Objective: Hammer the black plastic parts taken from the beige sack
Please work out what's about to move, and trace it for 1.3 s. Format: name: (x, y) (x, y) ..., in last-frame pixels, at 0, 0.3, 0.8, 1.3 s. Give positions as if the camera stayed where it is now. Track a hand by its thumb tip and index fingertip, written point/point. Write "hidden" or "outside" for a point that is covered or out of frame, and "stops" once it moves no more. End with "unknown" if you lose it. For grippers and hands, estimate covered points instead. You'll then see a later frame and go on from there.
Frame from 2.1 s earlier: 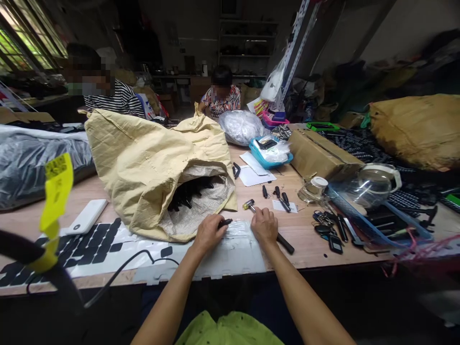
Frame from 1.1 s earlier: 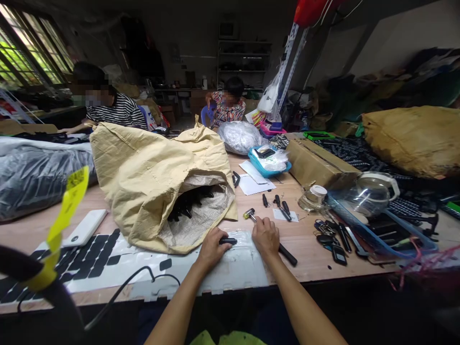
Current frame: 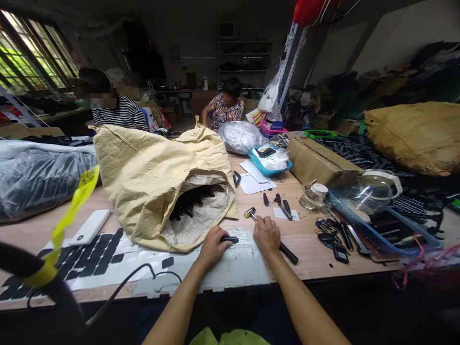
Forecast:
small hammer with black handle: (254, 217) (260, 213) (238, 237) (240, 238)
right hand: (258, 223)/(255, 217) (263, 222)/(257, 214) (244, 247)/(234, 235) (248, 246)/(238, 236)

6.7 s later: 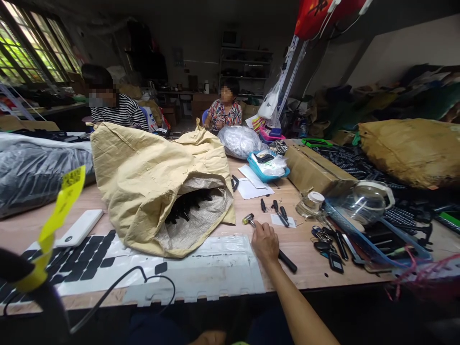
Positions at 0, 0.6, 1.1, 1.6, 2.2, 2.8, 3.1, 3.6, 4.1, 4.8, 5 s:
small hammer with black handle: (252, 223) (252, 223) (252, 222) (253, 223) (251, 222) (244, 230) (234, 244) (235, 243) (249, 221) stops
black plastic part: hidden hidden hidden hidden (224, 247) (222, 245) (222, 244) (223, 244) (223, 245) (228, 318) hidden
right hand: (257, 229)/(253, 222) (256, 230)/(253, 222) (257, 230)/(254, 222) (257, 230)/(253, 222) (255, 229)/(253, 221) (250, 237)/(243, 227) (240, 253)/(230, 242) (241, 254)/(232, 243) (254, 228)/(249, 220) stops

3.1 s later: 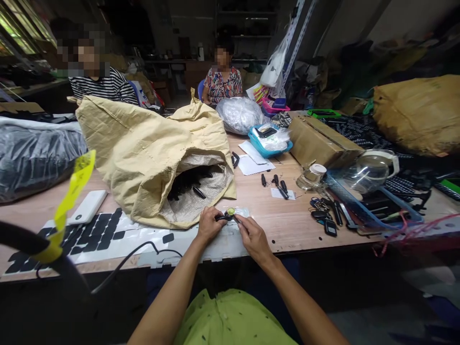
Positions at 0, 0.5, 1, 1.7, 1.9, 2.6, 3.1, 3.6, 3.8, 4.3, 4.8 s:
small hammer with black handle: (235, 217) (236, 216) (249, 196) stops
black plastic part: (224, 218) (224, 217) (225, 218) (231, 275) hidden hidden hidden hidden hidden hidden hidden
black plastic part: (198, 192) (198, 192) (198, 192) (198, 192) (198, 192) (197, 191) (197, 193) (227, 221) stops
left hand: (223, 221)/(223, 218) (224, 220)/(224, 219) (223, 220)/(223, 220) (232, 281)/(232, 277) (231, 272)/(234, 268) (210, 195)/(208, 202) (201, 196)/(199, 198) (226, 225)/(227, 222) stops
right hand: (240, 224)/(231, 215) (242, 225)/(233, 216) (254, 202)/(249, 195) stops

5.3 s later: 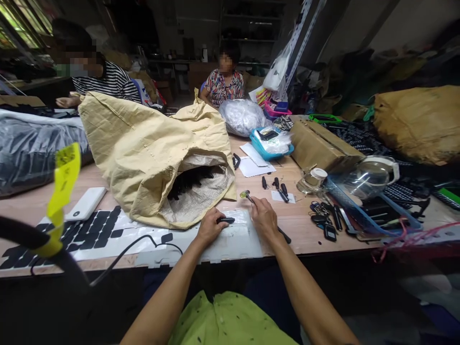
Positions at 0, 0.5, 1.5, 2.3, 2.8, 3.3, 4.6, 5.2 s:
small hammer with black handle: (249, 198) (232, 216) (249, 199) (248, 199) (248, 199) (247, 200) (231, 217) (243, 207)
right hand: (253, 205)/(247, 197) (238, 225)/(229, 215) (253, 205)/(248, 198) (252, 205)/(249, 199) (252, 205)/(250, 200) (251, 205)/(249, 200) (237, 225)/(228, 215) (248, 213)/(242, 205)

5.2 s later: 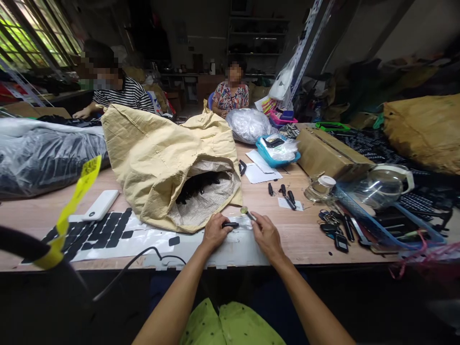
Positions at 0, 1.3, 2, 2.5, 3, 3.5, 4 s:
small hammer with black handle: (249, 215) (258, 204) (258, 204) (258, 204) (258, 203) (241, 223) (240, 226)
left hand: (228, 228)/(230, 225) (243, 307)/(242, 307) (203, 187)/(199, 188) (227, 223)/(227, 220) (229, 228)/(228, 225) stops
right hand: (254, 221)/(247, 212) (262, 210)/(260, 204) (261, 211)/(259, 205) (261, 210)/(260, 204) (262, 210)/(258, 203) (245, 231)/(236, 220) (248, 233)/(238, 223)

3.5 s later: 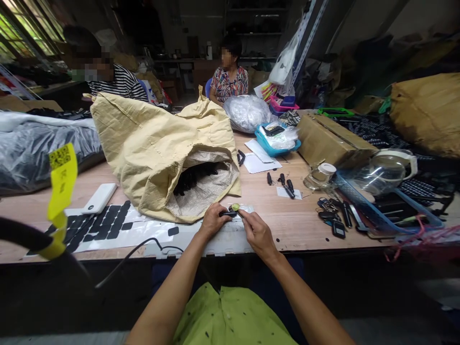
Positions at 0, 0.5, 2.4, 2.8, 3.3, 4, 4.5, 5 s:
small hammer with black handle: (239, 212) (239, 215) (256, 195) stops
left hand: (229, 217)/(229, 214) (229, 216)/(230, 214) (237, 291)/(242, 287) (239, 204)/(238, 200) (212, 174)/(211, 173) (226, 216)/(229, 214) stops
right hand: (244, 220)/(235, 210) (246, 222)/(237, 212) (259, 200)/(258, 196) stops

